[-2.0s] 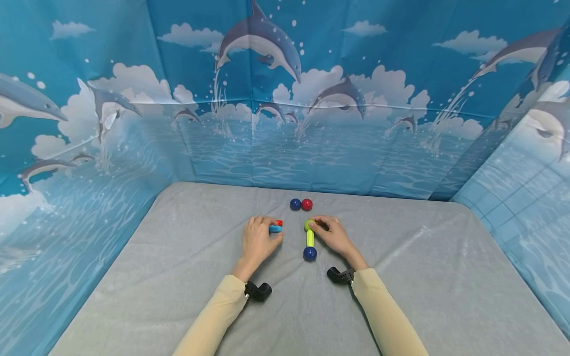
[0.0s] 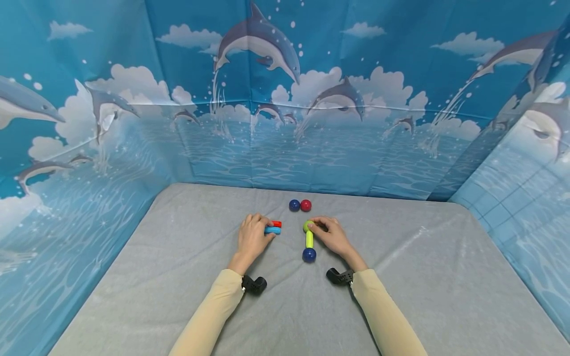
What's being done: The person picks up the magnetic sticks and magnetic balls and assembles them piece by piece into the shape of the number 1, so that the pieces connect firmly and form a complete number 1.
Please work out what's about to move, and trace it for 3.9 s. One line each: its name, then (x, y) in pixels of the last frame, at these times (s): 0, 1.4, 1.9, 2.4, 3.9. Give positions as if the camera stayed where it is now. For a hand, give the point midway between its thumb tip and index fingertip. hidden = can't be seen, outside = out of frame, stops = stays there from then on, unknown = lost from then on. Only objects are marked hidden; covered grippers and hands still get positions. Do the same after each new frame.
light blue magnetic stick: (273, 230) (277, 248) (282, 256) (289, 265) (305, 270)
left hand: (282, 230) (287, 249) (292, 259) (295, 268) (313, 273)

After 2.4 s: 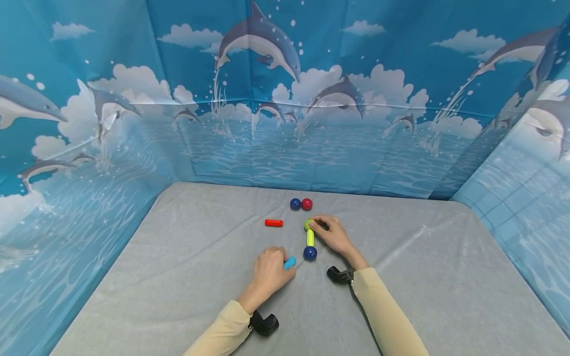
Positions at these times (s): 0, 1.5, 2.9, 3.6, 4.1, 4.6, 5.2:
light blue magnetic stick: (289, 263) (306, 268) stops
left hand: (295, 266) (314, 272) (313, 275) (317, 272) stops

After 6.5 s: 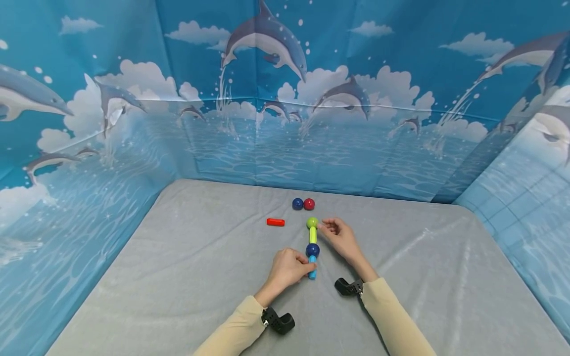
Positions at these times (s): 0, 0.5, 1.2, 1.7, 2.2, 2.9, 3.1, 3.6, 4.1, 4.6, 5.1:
left hand: (322, 268) (321, 264) (322, 261) (321, 259) (322, 258) (322, 258) (319, 260) (299, 244) (299, 209) (306, 202) (309, 202)
right hand: (329, 224) (326, 238) (323, 242) stops

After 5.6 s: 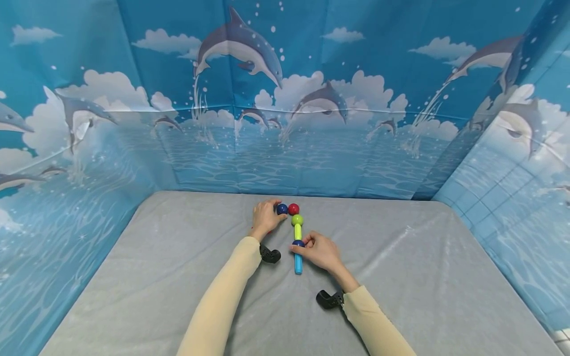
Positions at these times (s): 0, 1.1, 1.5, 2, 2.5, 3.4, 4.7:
dark blue magnetic ball: (281, 210) (279, 211) (282, 214) (283, 235) (287, 260) (293, 279) (297, 281)
left hand: (293, 208) (291, 211) (293, 214) (295, 235) (298, 261) (304, 280) (308, 281)

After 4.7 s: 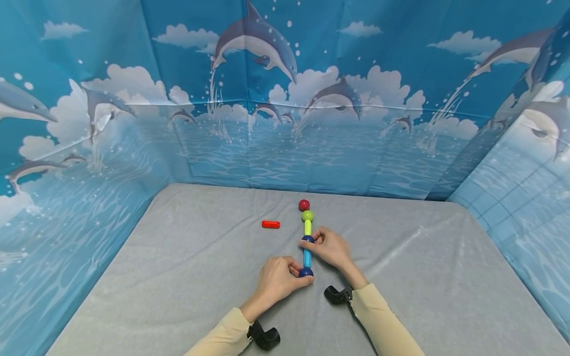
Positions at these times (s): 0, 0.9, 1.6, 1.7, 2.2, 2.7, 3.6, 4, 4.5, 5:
left hand: (316, 275) (316, 274) (316, 273) (316, 273) (317, 273) (317, 273) (305, 263) (294, 247) (289, 229) (283, 220)

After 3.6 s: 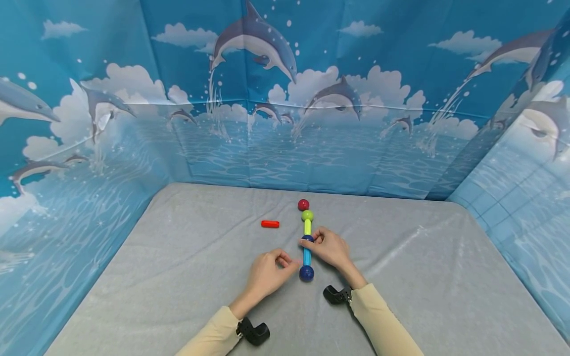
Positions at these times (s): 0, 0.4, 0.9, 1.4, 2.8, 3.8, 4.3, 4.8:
red magnetic stick: (271, 223) (271, 223) (271, 223) (271, 225) (270, 233) (276, 261) (290, 288) (298, 294)
left hand: (304, 263) (293, 247) (288, 229) (283, 219) (280, 233) (285, 264) (298, 288) (308, 294)

